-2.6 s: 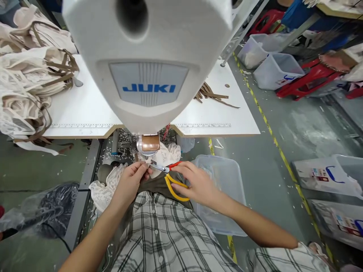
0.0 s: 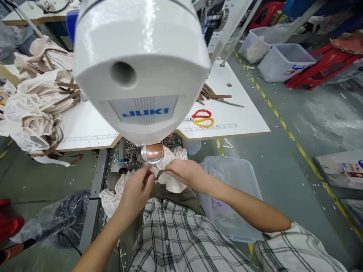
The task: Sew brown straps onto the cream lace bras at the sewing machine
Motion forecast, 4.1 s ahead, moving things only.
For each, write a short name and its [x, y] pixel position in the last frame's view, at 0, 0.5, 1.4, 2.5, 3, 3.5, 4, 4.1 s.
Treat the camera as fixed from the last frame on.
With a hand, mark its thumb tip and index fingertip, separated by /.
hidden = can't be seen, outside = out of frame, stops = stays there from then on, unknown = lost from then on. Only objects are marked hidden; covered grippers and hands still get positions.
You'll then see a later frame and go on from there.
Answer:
cream lace bra with brown straps: [169, 177] [168, 189] [148, 158] [151, 158] [153, 157] [153, 157] [155, 157] [156, 156]
left hand: [155, 178]/[156, 182] [144, 224]/[151, 174] [161, 170]/[154, 151] [160, 166]/[154, 149] [161, 166]/[154, 149] [160, 166]/[152, 150] [160, 166]/[148, 148] [160, 166]/[142, 145]
right hand: [169, 173]/[167, 174] [175, 168]/[172, 174] [160, 131]/[157, 132] [159, 130]/[158, 130] [161, 129]/[159, 129] [172, 137]/[170, 138] [175, 145]/[174, 146] [173, 154]/[173, 148]

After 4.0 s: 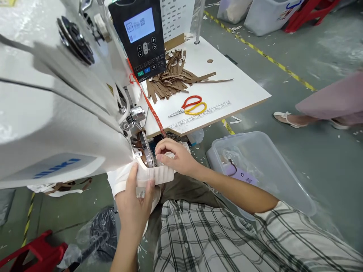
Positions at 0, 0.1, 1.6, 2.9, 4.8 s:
cream lace bra with brown straps: [141, 175] [141, 173] [176, 201] [178, 164] [172, 157]
left hand: [149, 180]/[134, 165] [150, 181]/[126, 165] [176, 230]/[185, 243] [160, 184]/[154, 175] unknown
right hand: [156, 157]/[157, 156] [154, 167]/[156, 160] [191, 226]/[192, 225] [219, 148]/[224, 147] [219, 165]/[221, 172]

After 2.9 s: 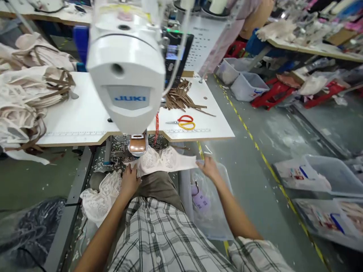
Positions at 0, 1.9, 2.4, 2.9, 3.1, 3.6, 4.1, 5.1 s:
cream lace bra with brown straps: [161, 161] [158, 152] stops
cream lace bra with brown straps: hidden [189, 184] [177, 174] [168, 177] [167, 184] [159, 187] [160, 182] [155, 181]
right hand: [197, 154]/[200, 156] [195, 162]/[195, 167] [234, 142]/[233, 145] [171, 164]/[171, 170] [161, 173]/[159, 176] [157, 175]/[156, 174] [159, 165]/[156, 168] [148, 170]/[144, 173]

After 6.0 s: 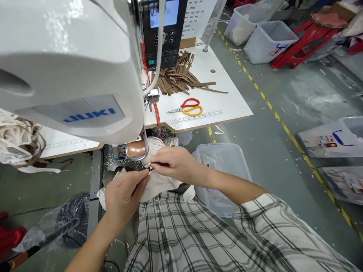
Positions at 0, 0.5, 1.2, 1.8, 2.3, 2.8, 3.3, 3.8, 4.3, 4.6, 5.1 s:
cream lace bra with brown straps: [159, 184] [157, 185] [156, 185] [155, 173] [150, 169] [145, 166] [153, 157] [155, 155] [155, 155] [154, 155] [153, 157]
left hand: [144, 177]/[148, 173] [146, 175]/[149, 174] [148, 173]/[151, 169] [135, 163]/[135, 158] [129, 164]/[136, 153] [125, 157]/[135, 151] [134, 156]/[135, 146] [132, 155]/[134, 147] [134, 154]/[136, 147] [131, 154]/[134, 147] [129, 156]/[131, 151]
right hand: [154, 163]/[154, 168] [157, 170]/[154, 176] [157, 173]/[153, 177] [145, 154]/[151, 157] [140, 150]/[138, 150] [146, 154]/[144, 137] [146, 140]/[137, 137] [145, 137]/[133, 133] [147, 137]/[134, 135] [146, 137]/[138, 137] [145, 139]/[138, 132]

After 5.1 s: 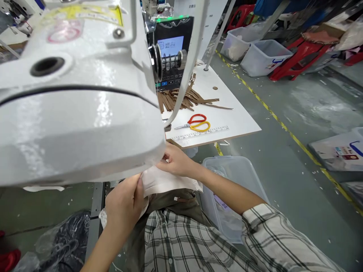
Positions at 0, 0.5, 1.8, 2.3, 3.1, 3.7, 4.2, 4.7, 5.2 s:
red and yellow handled scissors: [195, 124] [195, 124] [195, 124] [195, 124] [202, 172] [164, 210] [161, 217] [158, 219] [189, 146]
cream lace bra with brown straps: [163, 182] [163, 235] [152, 226] [170, 210] [160, 221] [157, 224] [151, 224] [148, 220] [164, 219]
left hand: [138, 182]/[140, 175] [142, 210]/[149, 213] [136, 208]/[142, 205] [144, 198]/[145, 201] [137, 199]/[144, 203] [142, 203]/[146, 205] [139, 199]/[143, 204] [136, 197]/[139, 202] [129, 199]/[135, 194]
right hand: [154, 162]/[147, 155] [157, 225]/[160, 224] [142, 203]/[138, 197] [179, 150]/[173, 147] [202, 174]/[197, 164] [169, 211]/[163, 198] [169, 218]/[161, 201] [168, 212]/[161, 200] [191, 145]/[189, 139]

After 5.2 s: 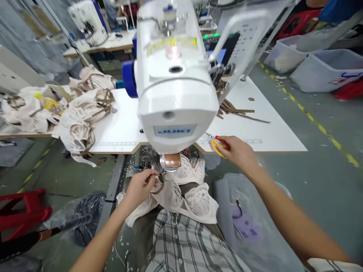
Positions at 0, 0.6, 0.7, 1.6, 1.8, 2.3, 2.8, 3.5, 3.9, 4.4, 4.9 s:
red and yellow handled scissors: [217, 144] [222, 124] stops
cream lace bra with brown straps: [183, 200] [185, 203] [187, 203] [182, 165] [183, 164] [183, 164] [182, 164] [180, 164] [185, 174] [191, 195] [185, 199]
left hand: [155, 176]/[159, 174] [184, 185]/[179, 192] [184, 180]/[180, 189] [170, 162]/[169, 155] [171, 162]/[170, 155] [170, 161]/[169, 155] [168, 161]/[167, 157] [167, 161]/[167, 160] [169, 169]/[170, 163] [181, 186]/[182, 188] [179, 192]/[184, 192]
right hand: [217, 146]/[216, 140] [189, 193]/[175, 185] [194, 179]/[180, 180] [177, 141]/[180, 143] [177, 140]/[181, 143] [177, 138]/[177, 139] [177, 139]/[177, 140] [175, 139]/[174, 140] [186, 150]/[184, 153] [195, 212]/[197, 220] [198, 195]/[193, 191]

